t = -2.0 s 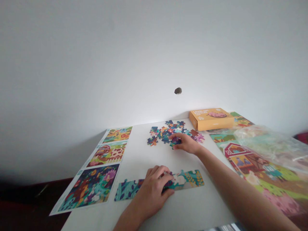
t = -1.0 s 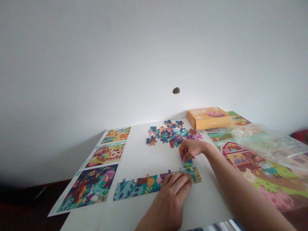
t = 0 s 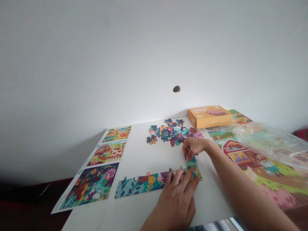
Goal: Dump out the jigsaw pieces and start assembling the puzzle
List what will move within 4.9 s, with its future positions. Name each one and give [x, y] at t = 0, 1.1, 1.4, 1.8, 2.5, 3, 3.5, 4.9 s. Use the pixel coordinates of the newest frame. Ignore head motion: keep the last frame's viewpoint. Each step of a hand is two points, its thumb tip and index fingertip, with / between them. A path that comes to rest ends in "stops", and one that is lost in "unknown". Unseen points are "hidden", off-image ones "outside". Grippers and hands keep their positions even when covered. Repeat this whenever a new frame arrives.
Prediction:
left hand: [194, 199]/[201, 177] [194, 199]/[201, 178] [195, 200]/[201, 178] [195, 201]/[200, 177] [188, 199]/[192, 183] [170, 187]/[175, 190] [173, 190]/[178, 193] [173, 189]/[178, 193]
right hand: [188, 162]/[188, 159] [179, 158]/[185, 156] [170, 148]/[181, 148] [171, 160]/[181, 158] [173, 158]/[182, 155] [169, 144]/[176, 146] [174, 139]/[176, 133] [172, 140]/[178, 131]

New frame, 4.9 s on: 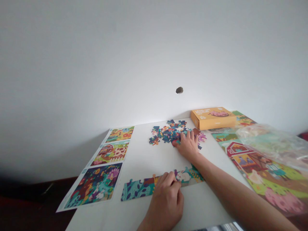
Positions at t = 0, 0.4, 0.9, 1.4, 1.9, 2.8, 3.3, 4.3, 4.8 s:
red and teal puzzle piece: [175, 143] [175, 144] [173, 144] [172, 141] [165, 143] stops
navy blue puzzle piece: hidden hidden hidden hidden hidden [182, 131] [183, 129] [176, 139] [174, 139]
left hand: [176, 190]/[181, 194] [176, 190]/[181, 194] [176, 189]/[181, 193] [176, 190]/[181, 194] [176, 190]/[181, 194] [176, 190]/[181, 194] [176, 190]/[181, 194] [176, 190]/[181, 193] [190, 196]/[190, 175]
right hand: [175, 141]/[181, 132] [172, 143]/[179, 134] [172, 150]/[175, 137] [178, 141]/[178, 132] [176, 140]/[175, 132] [183, 135]/[181, 131] [188, 131]/[187, 129] [176, 142]/[175, 132] [176, 135]/[177, 142]

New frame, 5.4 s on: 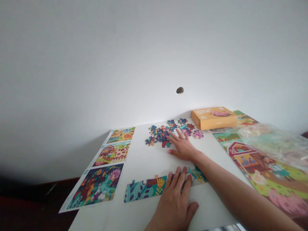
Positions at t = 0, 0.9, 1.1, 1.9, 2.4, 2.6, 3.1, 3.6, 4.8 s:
red and teal puzzle piece: [167, 144] [174, 141] [174, 141] [172, 143] stops
teal puzzle piece with white flower: hidden [176, 131] [176, 131] [176, 131] [176, 131] [176, 131] [176, 131] [176, 131] [178, 137]
right hand: [169, 150]/[168, 137] [179, 142]/[174, 140] [178, 142]/[173, 139] [178, 141]/[176, 138] [179, 141]/[176, 138] [179, 142]/[176, 139] [178, 143]/[175, 140] [194, 133]/[189, 130] [178, 139]/[177, 135]

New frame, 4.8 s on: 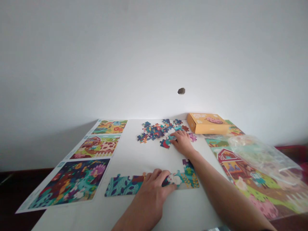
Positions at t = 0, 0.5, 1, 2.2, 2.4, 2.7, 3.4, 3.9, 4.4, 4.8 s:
teal puzzle piece with white flower: [172, 138] [172, 146] [173, 166] [173, 168] [173, 167] [173, 167] [172, 166] [172, 164] [168, 159] [165, 164]
left hand: [163, 194]/[178, 189] [162, 191]/[176, 191] [160, 186]/[173, 182] [159, 187]/[173, 181] [156, 191]/[174, 176] [156, 194]/[173, 177] [157, 189]/[172, 174] [159, 183]/[162, 173] [167, 195]/[174, 184] [171, 206]/[174, 186]
right hand: [171, 140]/[171, 136] [174, 140]/[175, 143] [172, 161]/[171, 159] [171, 166]/[171, 162] [172, 166]/[171, 162] [171, 166]/[170, 161] [173, 167]/[172, 160] [172, 164]/[169, 157] [167, 155]/[166, 151] [164, 166]/[162, 159]

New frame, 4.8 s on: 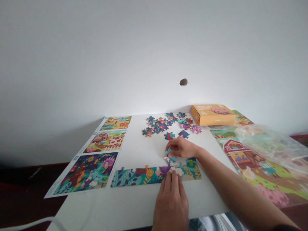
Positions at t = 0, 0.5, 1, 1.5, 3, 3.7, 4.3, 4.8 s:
teal puzzle piece with white flower: [170, 156] [168, 154] [174, 141] stops
left hand: [177, 194]/[179, 176] [178, 191]/[181, 176] [178, 185]/[181, 179] [161, 154]/[164, 153] [170, 132]/[172, 131] [164, 132]/[166, 129] [160, 131]/[161, 128] [165, 136]/[167, 133]
right hand: [169, 157]/[167, 151] [166, 151]/[167, 147] [180, 131]/[183, 126] [169, 146]/[167, 136] [179, 127]/[179, 126] [178, 128]/[178, 127] [177, 130]/[176, 125] [180, 128]/[178, 122]

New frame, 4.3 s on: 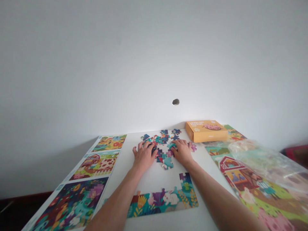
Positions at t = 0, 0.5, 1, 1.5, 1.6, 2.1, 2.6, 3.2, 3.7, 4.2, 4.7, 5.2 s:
teal puzzle piece with white rabbit ears: [172, 146] [173, 145] [167, 161] [169, 171] [169, 172] [166, 167] [168, 170] [171, 178] [172, 182] stops
left hand: [155, 150]/[156, 146] [159, 156]/[161, 152] [165, 179]/[166, 164] [164, 166]/[163, 171] [164, 167]/[163, 169] [161, 163]/[162, 163] [162, 165]/[162, 170] [165, 196]/[164, 177] [163, 195]/[162, 182] [162, 194]/[160, 183] [163, 194]/[169, 176] [166, 192]/[173, 182]
right hand: [173, 148]/[172, 143] [175, 146]/[173, 140] [171, 154]/[171, 157] [168, 164]/[171, 166] [167, 164]/[171, 166] [166, 163]/[169, 164] [165, 165]/[171, 166] [166, 172]/[170, 173] [166, 177]/[169, 176] [167, 180]/[167, 174] [170, 161]/[179, 162] [171, 158]/[179, 161]

